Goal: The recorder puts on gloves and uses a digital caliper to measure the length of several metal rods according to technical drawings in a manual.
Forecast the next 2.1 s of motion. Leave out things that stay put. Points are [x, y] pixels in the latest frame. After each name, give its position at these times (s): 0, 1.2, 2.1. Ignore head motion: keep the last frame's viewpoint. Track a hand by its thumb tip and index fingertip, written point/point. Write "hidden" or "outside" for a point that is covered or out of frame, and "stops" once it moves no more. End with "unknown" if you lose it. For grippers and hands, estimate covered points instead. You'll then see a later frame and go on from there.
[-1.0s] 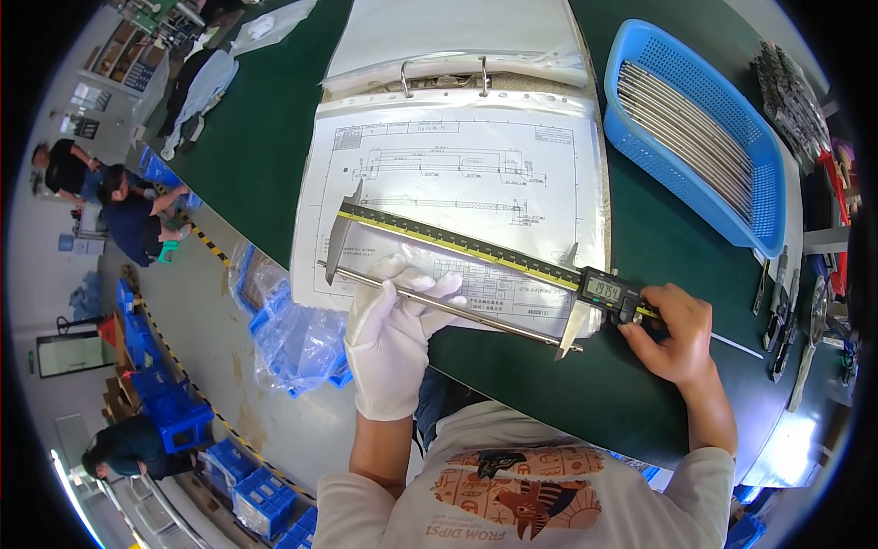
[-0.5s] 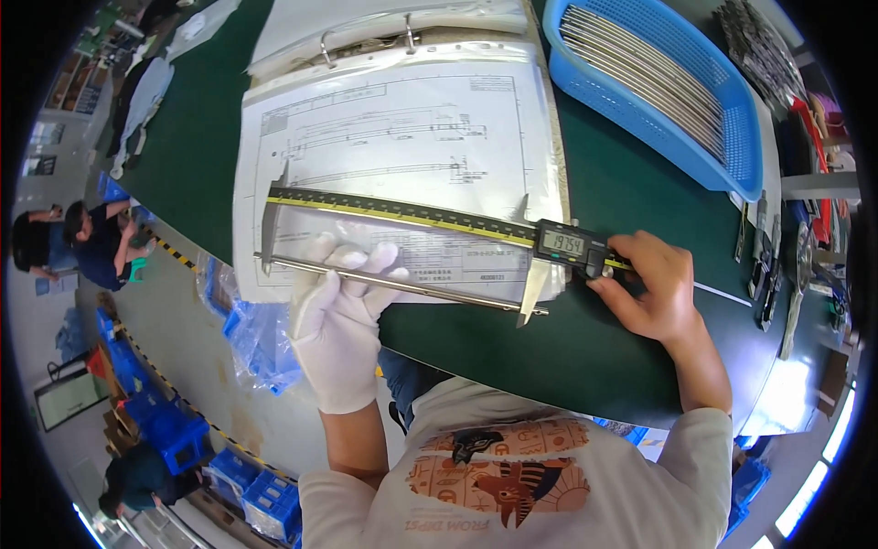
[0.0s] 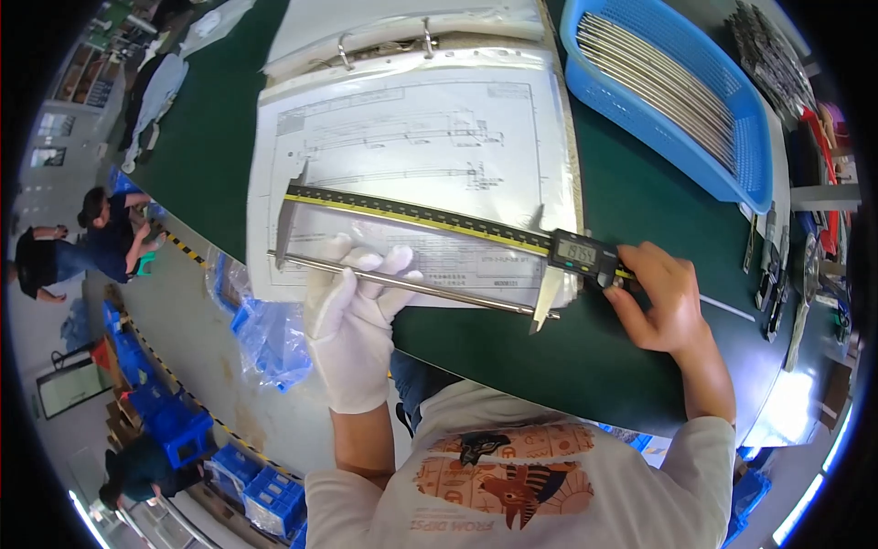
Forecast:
digital caliper: [475, 229] [548, 318] [476, 280]
thin metal rod: [413, 285] [379, 297] [411, 309]
left hand: [342, 273]/[344, 234] [294, 278]/[338, 246] [368, 285]/[399, 245]
right hand: [610, 291]/[620, 256] [692, 341]/[723, 303] [509, 306]/[522, 253]

